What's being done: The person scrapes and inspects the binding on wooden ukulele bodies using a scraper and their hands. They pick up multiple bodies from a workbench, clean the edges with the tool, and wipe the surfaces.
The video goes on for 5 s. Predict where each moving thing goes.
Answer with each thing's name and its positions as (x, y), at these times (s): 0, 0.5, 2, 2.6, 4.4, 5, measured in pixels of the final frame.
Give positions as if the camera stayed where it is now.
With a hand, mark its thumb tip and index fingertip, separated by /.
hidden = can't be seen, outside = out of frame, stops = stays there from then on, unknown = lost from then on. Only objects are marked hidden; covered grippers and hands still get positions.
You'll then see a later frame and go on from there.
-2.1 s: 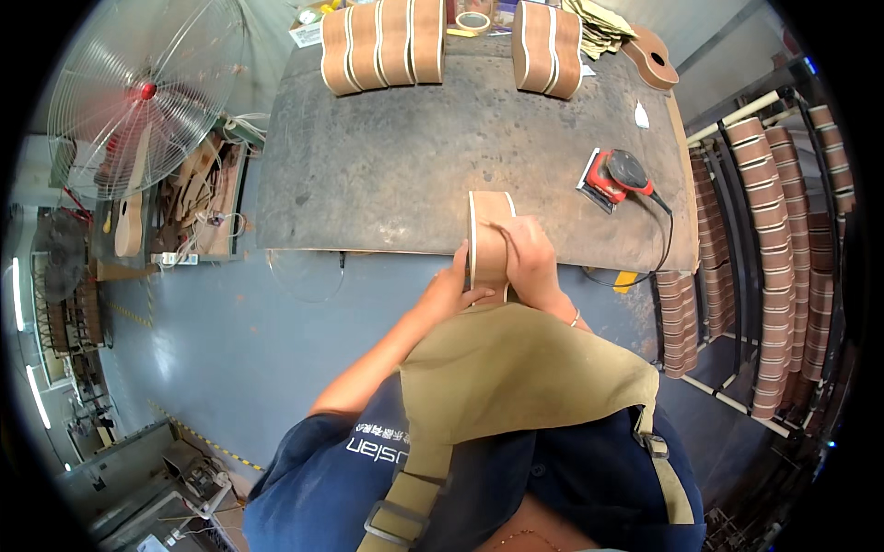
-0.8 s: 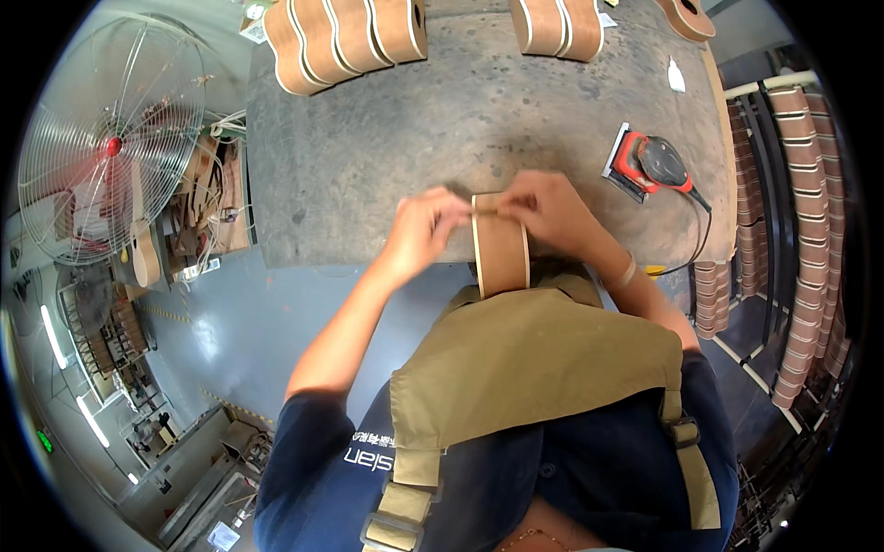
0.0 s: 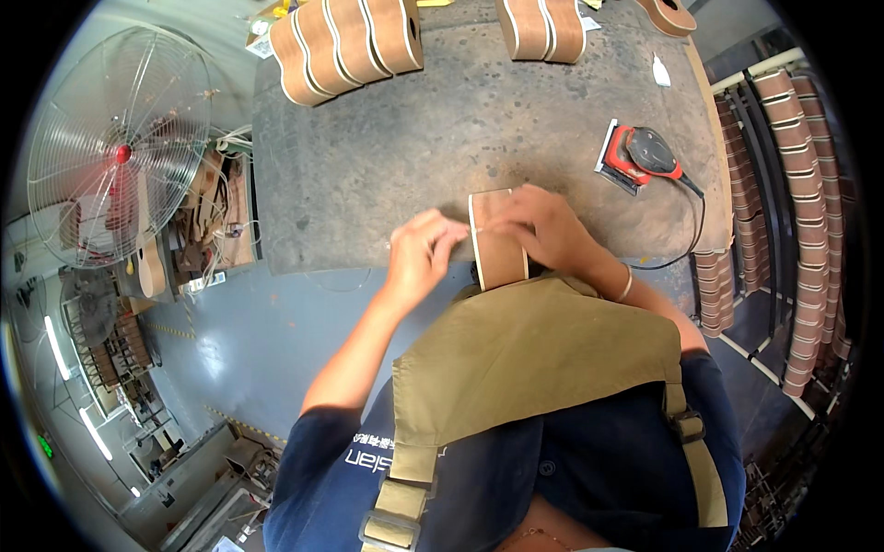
thin metal scraper blade: (481, 230) (482, 234) (500, 183) (498, 178) (511, 194) (511, 275)
left hand: (455, 233)/(461, 231) (452, 238)/(458, 235) (478, 186)/(482, 185) (474, 182)/(480, 181) (479, 196)/(481, 194) (494, 280)/(496, 275)
right hand: (498, 228)/(495, 221) (500, 233)/(493, 230) (524, 188)/(508, 175) (519, 179)/(501, 171) (542, 195)/(520, 182) (547, 285)/(525, 272)

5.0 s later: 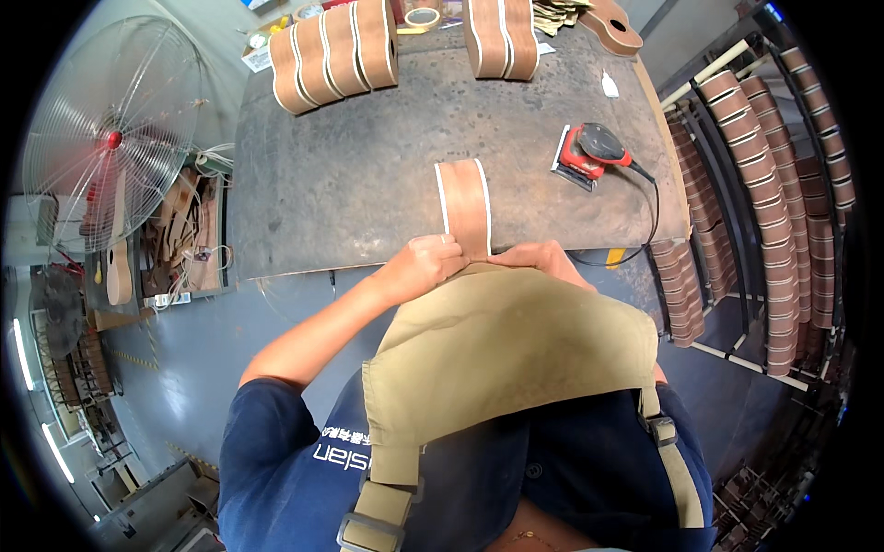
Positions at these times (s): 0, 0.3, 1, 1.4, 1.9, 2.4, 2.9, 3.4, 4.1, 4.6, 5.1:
wooden ukulele body with white binding: (466, 217) (468, 216) (465, 214) (473, 211) (461, 266) (467, 258) (466, 256) (466, 256) (462, 253) stops
thin metal scraper blade: (478, 258) (475, 177) (479, 258) (519, 215) (442, 215) (468, 195) (449, 199) (444, 203) (442, 203) (451, 277) (449, 244)
left hand: (462, 265)/(463, 259) (457, 189)/(456, 185) (456, 261)/(464, 249) (429, 210)/(431, 181) (477, 316)/(438, 282) (468, 296)/(443, 288) (425, 196)/(416, 180) (423, 215)/(428, 209) (421, 208)/(422, 207) (428, 279)/(435, 277) (424, 252)/(428, 251)
right hand: (513, 267)/(492, 253) (514, 189)/(490, 177) (505, 279)/(489, 259) (537, 232)/(531, 221) (458, 224)/(458, 220) (489, 208)/(483, 197) (471, 202)/(473, 200) (463, 207)/(460, 205) (461, 204)/(459, 201) (479, 278)/(467, 275) (468, 251)/(469, 248)

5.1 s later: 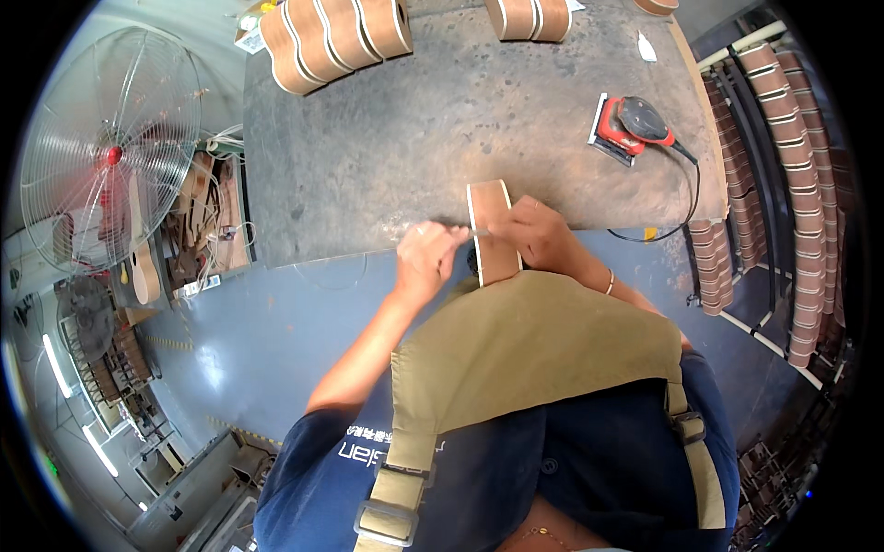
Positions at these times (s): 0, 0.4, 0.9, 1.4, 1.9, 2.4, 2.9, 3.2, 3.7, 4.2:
thin metal scraper blade: (482, 232) (493, 248) (493, 188) (498, 200) (499, 199) (500, 186) (509, 217) (504, 188) (541, 260) (566, 194)
left hand: (457, 239)/(460, 238) (473, 252)/(476, 248) (472, 197)/(477, 195) (475, 204)/(478, 205) (478, 206)/(481, 206) (480, 193)/(478, 194) (492, 220)/(487, 219) (480, 194)/(477, 195) (505, 268)/(484, 247) (471, 246)/(424, 198)
right hand: (502, 239)/(503, 236) (516, 240)/(516, 237) (518, 195)/(500, 186) (524, 208)/(503, 199) (526, 206)/(508, 196) (530, 190)/(504, 183) (542, 217)/(521, 209) (532, 194)/(509, 183) (563, 256)/(548, 239) (568, 208)/(565, 203)

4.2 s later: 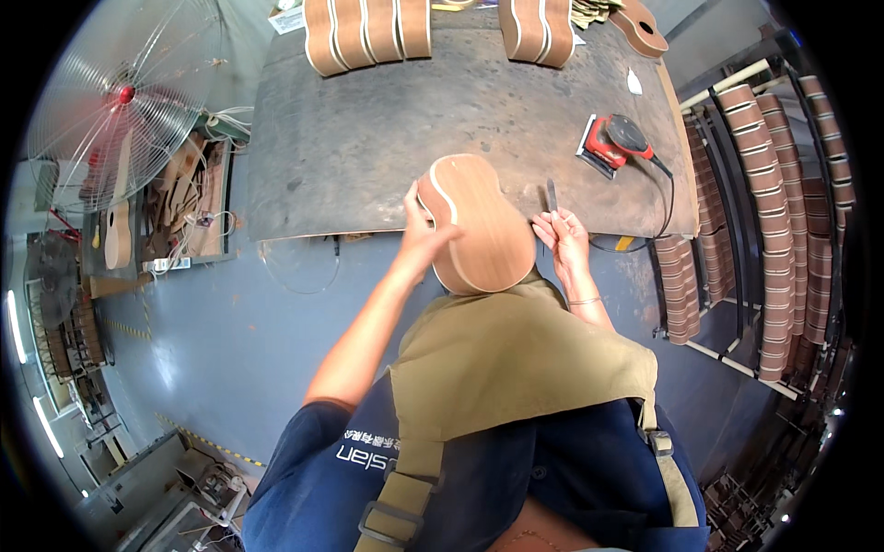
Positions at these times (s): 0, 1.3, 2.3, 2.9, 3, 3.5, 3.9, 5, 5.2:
wooden ukulele body with white binding: (477, 225) (487, 224) (487, 211) (483, 207) (483, 201) stops
thin metal scraper blade: (552, 200) (480, 154) (466, 162) (478, 232) (480, 245) (474, 203) (483, 246) (484, 173) (489, 159)
left hand: (464, 229)/(423, 184) (483, 201)/(443, 161) (444, 170)/(451, 167) (454, 236)/(460, 235) (454, 240)/(461, 238) (450, 210)/(455, 211) (457, 243)/(463, 239) (460, 179)/(465, 176) (465, 164)/(468, 164)
right hand: (554, 212)/(550, 209) (500, 161)/(501, 159) (484, 163)/(482, 160) (498, 236)/(492, 228) (500, 241)/(492, 232) (492, 204)/(487, 201) (499, 234)/(498, 228) (512, 179)/(491, 168) (511, 167)/(492, 156)

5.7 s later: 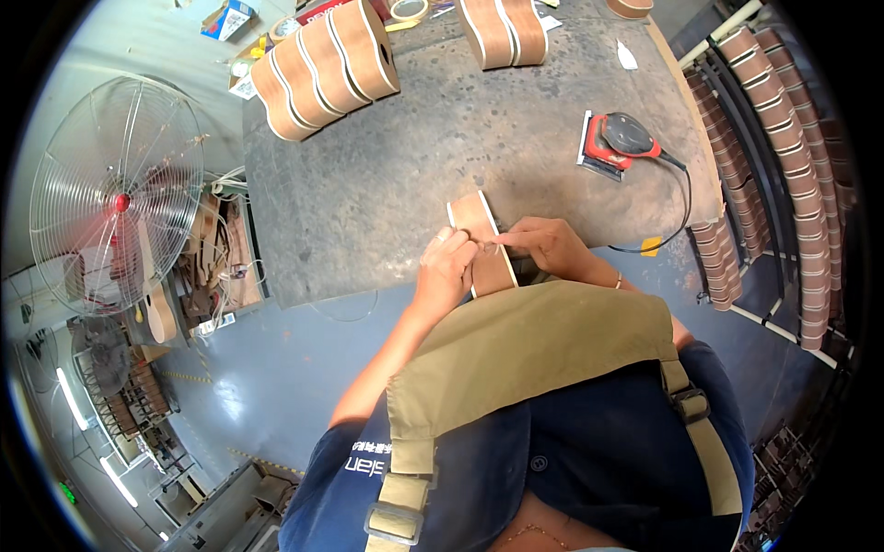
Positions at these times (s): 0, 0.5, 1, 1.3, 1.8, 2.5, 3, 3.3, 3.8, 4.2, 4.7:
wooden ukulele body with white binding: (481, 243) (487, 249) (485, 248) (485, 255) (490, 269) (434, 232) (483, 238) (485, 233) (476, 235) (477, 240) (478, 231)
thin metal scraper blade: (489, 243) (487, 204) (499, 255) (514, 300) (575, 255) (469, 223) (473, 176) (450, 188) (468, 242) (477, 271) (470, 180)
left hand: (476, 251)/(477, 252) (468, 222)/(466, 223) (478, 260)/(477, 261) (488, 309)/(485, 310) (473, 236)/(484, 218) (507, 303)/(473, 285) (478, 253)/(430, 234) (434, 196)/(433, 183) (438, 261)/(456, 244) (452, 285)/(461, 273) (455, 181)/(458, 182)
right hand: (525, 242)/(497, 241) (522, 211)/(497, 206) (533, 253)/(503, 251) (538, 314)/(517, 298) (588, 274)/(585, 264) (491, 235)/(485, 228) (492, 182)/(494, 178) (469, 185)/(468, 183) (497, 240)/(480, 236) (506, 266)/(489, 259) (488, 175)/(477, 171)

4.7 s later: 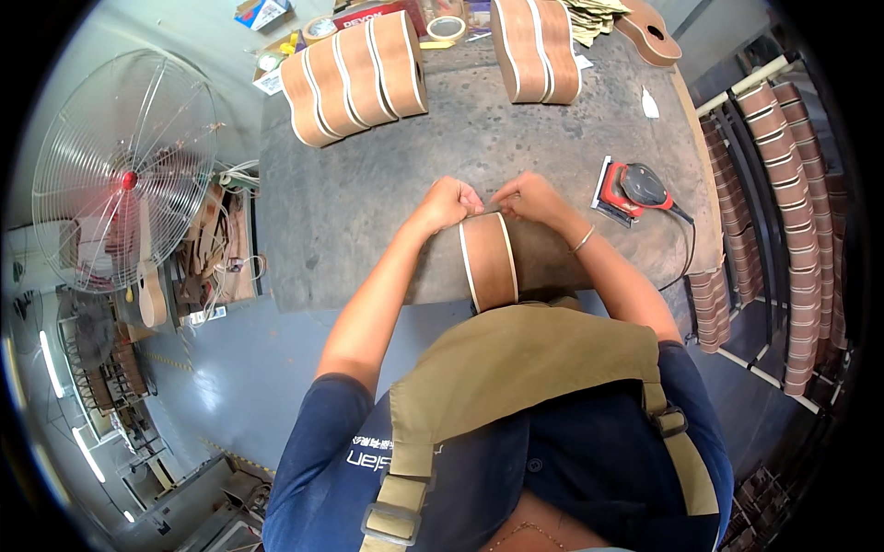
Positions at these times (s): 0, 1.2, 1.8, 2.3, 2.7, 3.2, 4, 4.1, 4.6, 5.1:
wooden ukulele body with white binding: (489, 261) (497, 265) (492, 260) (499, 236) (480, 253) (475, 255) (476, 248) (478, 246) stops
thin metal scraper blade: (488, 210) (505, 241) (517, 304) (585, 284) (560, 239) (463, 181) (529, 264) (520, 290) (498, 186) (530, 232)
left hand: (473, 209)/(475, 210) (485, 246)/(482, 245) (486, 309)/(509, 291) (483, 261)/(469, 233) (467, 233)/(425, 208) (465, 221)/(450, 187) (464, 210)/(446, 182) (461, 209)/(439, 184) (453, 245)/(442, 210) (448, 241)/(435, 231)
right hand: (506, 208)/(495, 202) (529, 242)/(510, 236) (533, 311)/(523, 297) (587, 299)/(586, 287) (563, 248)/(557, 245) (470, 181)/(461, 179) (524, 271)/(519, 264) (519, 287)/(515, 281) (499, 189)/(491, 187) (529, 236)/(523, 229)

